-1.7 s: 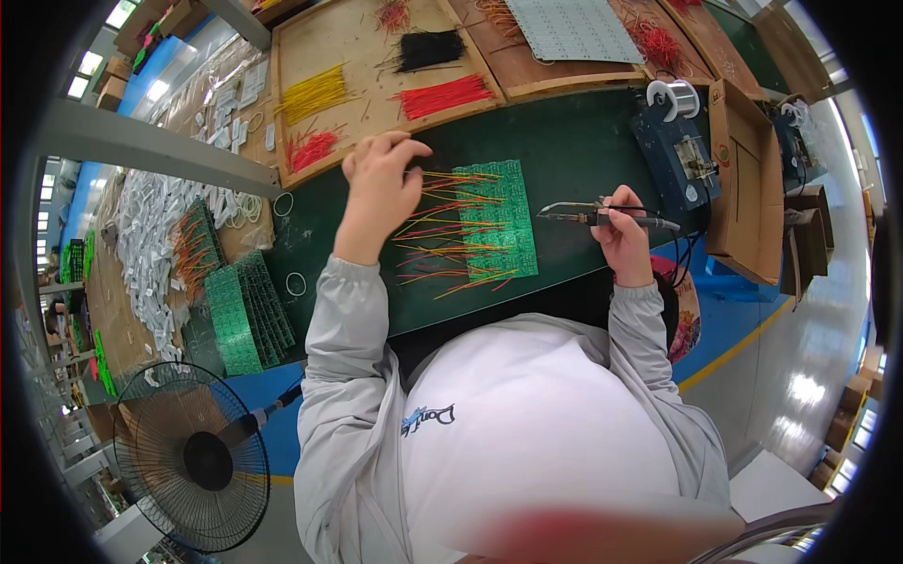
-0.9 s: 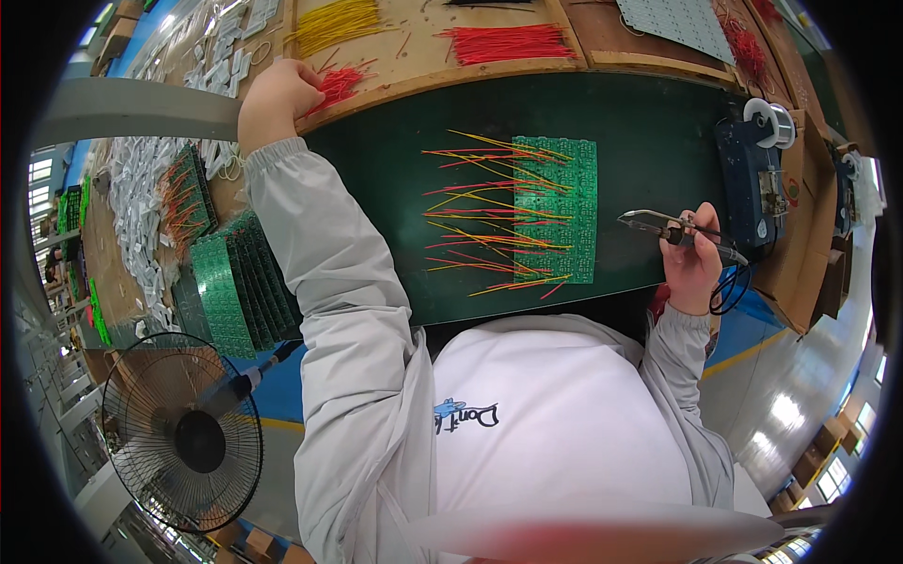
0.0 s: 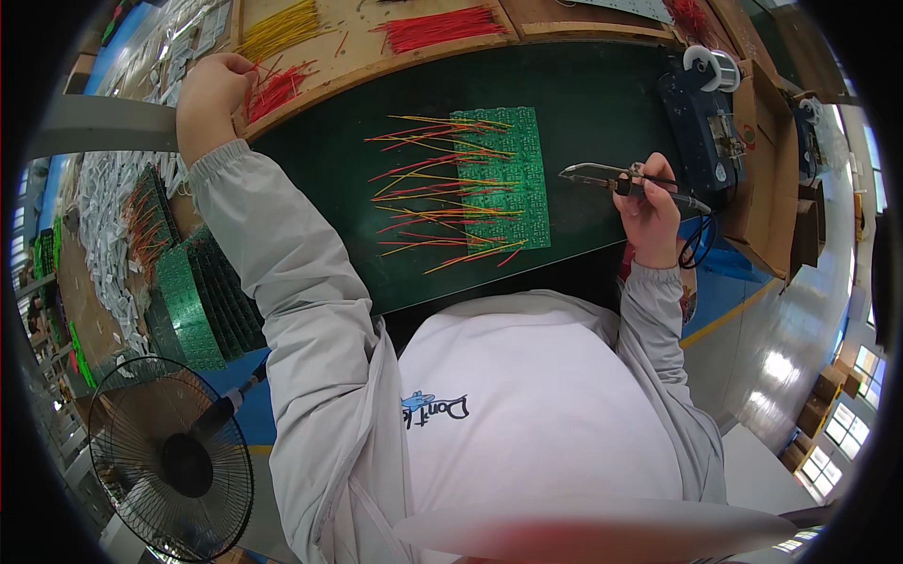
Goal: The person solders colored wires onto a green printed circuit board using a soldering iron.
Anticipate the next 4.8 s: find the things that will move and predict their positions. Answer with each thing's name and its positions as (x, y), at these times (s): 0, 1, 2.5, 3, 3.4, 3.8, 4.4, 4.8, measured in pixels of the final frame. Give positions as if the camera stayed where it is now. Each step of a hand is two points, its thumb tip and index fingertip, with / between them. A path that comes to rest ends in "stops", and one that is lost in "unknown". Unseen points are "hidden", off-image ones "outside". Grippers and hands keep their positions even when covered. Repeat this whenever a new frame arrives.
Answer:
soldering iron with solder feed tube: (628, 183) (622, 189) (594, 111) (598, 115) (591, 115) (586, 115) stops
bunch of short red wires: (251, 78) (246, 105) (494, 123) stops
left hand: (248, 75)/(241, 71) (228, 113)/(231, 107) (470, 121)/(483, 113) (474, 126)/(493, 114) (468, 124)/(491, 115) (466, 125)/(490, 115) (461, 133)/(491, 116) (456, 134)/(487, 117)
right hand: (648, 184)/(651, 186) (649, 188)/(650, 188) (606, 97)/(620, 96) (617, 101)/(626, 95) (610, 104)/(622, 99) (607, 105)/(618, 97) (607, 106)/(616, 98) (595, 101)/(615, 93)

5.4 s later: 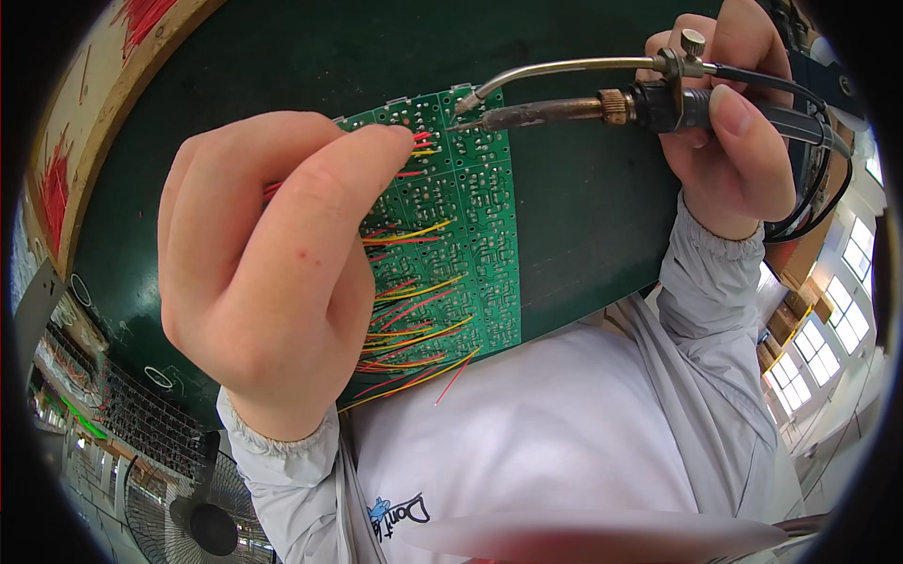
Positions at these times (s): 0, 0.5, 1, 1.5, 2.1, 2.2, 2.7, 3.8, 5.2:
soldering iron with solder feed tube: (653, 106) (654, 114) (638, 115) (650, 114) (664, 107) (663, 106) (663, 90) (679, 47) hidden
bunch of short red wires: (418, 138) (423, 137) (422, 137) (421, 137) (423, 132) (417, 133) (171, 138) (57, 191) hidden
left hand: (321, 164)/(371, 130) (325, 164)/(379, 130) (326, 163)/(379, 129) (329, 166)/(379, 130) (337, 153)/(373, 122) (335, 153)/(371, 122) (139, 178)/(138, 125) (47, 206)/(45, 195) unknown
right hand: (725, 110)/(739, 85) (751, 118)/(732, 98) (746, 121)/(731, 96) (720, 136)/(733, 93) (739, 100)/(755, 79) (739, 100)/(752, 80) (734, 85)/(739, 72) (719, 39)/(729, 51) (782, 50)/(781, 63)

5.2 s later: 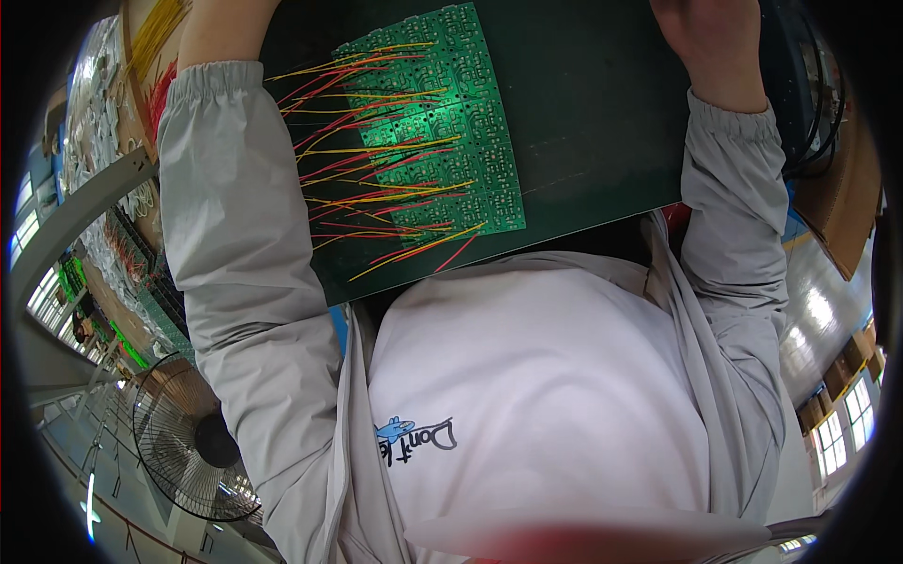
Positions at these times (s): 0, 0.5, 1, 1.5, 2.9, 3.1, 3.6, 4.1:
soldering iron with solder feed tube: hidden hidden hidden outside (576, 7) (576, 8) (572, 7) (587, 7)

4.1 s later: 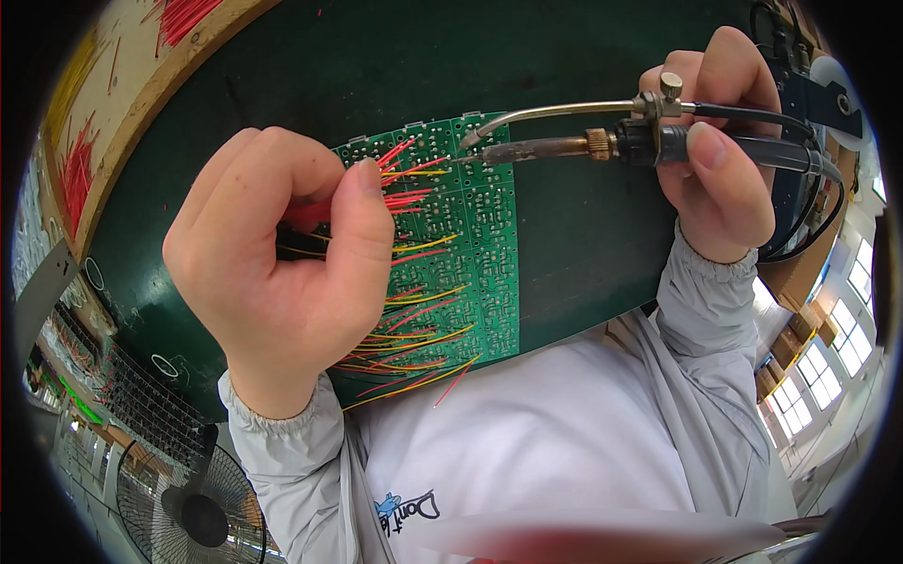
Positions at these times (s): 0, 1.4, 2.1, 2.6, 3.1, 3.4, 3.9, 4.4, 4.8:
soldering iron with solder feed tube: (636, 142) (634, 129) (625, 127) (639, 121) (639, 123) (641, 118) (645, 121) (688, 110) (701, 121)
green circuit board with wires: (436, 243) (436, 243) (436, 243) (436, 243) (436, 243) (431, 238) (364, 268) (426, 269) (430, 254)
bunch of long red wires: (322, 213) (309, 197) (307, 196) (308, 196) (303, 196) (299, 196) (188, 226) (303, 211) (133, 372)
left hand: (353, 161)/(325, 195) (349, 144)/(317, 173) stops
right hand: (703, 148)/(715, 121) (703, 130)/(719, 103) (691, 132)/(713, 102) (718, 126)/(729, 95) (715, 123)/(728, 98) (713, 124)/(728, 99) (717, 127)/(730, 107) (763, 125)/(764, 116) (767, 132)/(766, 118)

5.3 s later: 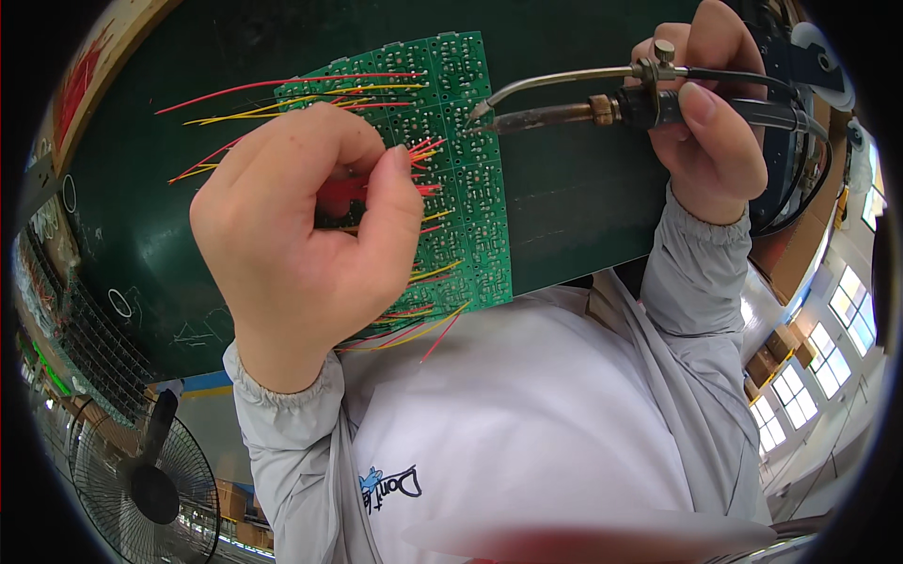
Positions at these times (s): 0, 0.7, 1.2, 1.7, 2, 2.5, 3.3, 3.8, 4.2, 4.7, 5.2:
soldering iron with solder feed tube: (641, 109) (627, 128) (615, 122) (646, 97) (646, 105) (645, 105) (637, 112) (634, 121) (635, 121) (652, 102) (656, 100)
bunch of long red wires: (356, 189) (357, 191) (358, 192) (342, 184) (336, 188) (364, 183) (372, 175) stops
right hand: (715, 109)/(715, 88) (681, 143)/(702, 105) (668, 122)/(691, 94) (709, 92)/(721, 81) (717, 102)/(723, 84) (709, 102)/(720, 85) (764, 184)/(740, 125) (697, 111)/(721, 94) (689, 109)/(718, 93) (676, 76)/(697, 64) (714, 98)/(726, 83)

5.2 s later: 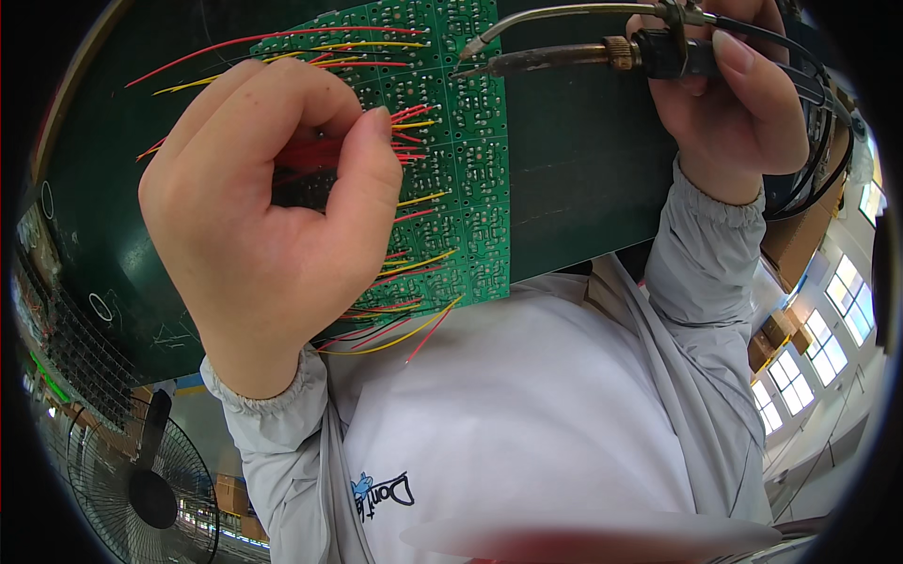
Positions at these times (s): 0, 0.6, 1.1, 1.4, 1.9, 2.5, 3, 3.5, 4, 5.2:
soldering iron with solder feed tube: (660, 52) (688, 54) (668, 110) (667, 150) (651, 156) (643, 155) (632, 152) (629, 148) (669, 131) (667, 163)
bunch of long red wires: (325, 151) (278, 158) (366, 216) (356, 212) (353, 227) (353, 220) (355, 217) (358, 213) (359, 199) (367, 224)
left hand: (364, 112)/(338, 124) (240, 124)/(219, 127) (392, 176)/(380, 191) (391, 171)/(381, 183) (385, 193)/(373, 205) (382, 187)/(374, 195) (387, 181)/(377, 195) (387, 180)/(380, 188) (396, 165)/(385, 173) (416, 184)/(404, 184)
right hand: (731, 47)/(739, 37) (763, 63)/(761, 61) (742, 128)/(744, 107) (719, 154)/(745, 123) (707, 162)/(724, 130) (701, 177)/(716, 134) (685, 179)/(705, 133) (682, 171)/(698, 126) (722, 140)/(739, 111) (705, 203)/(741, 152)

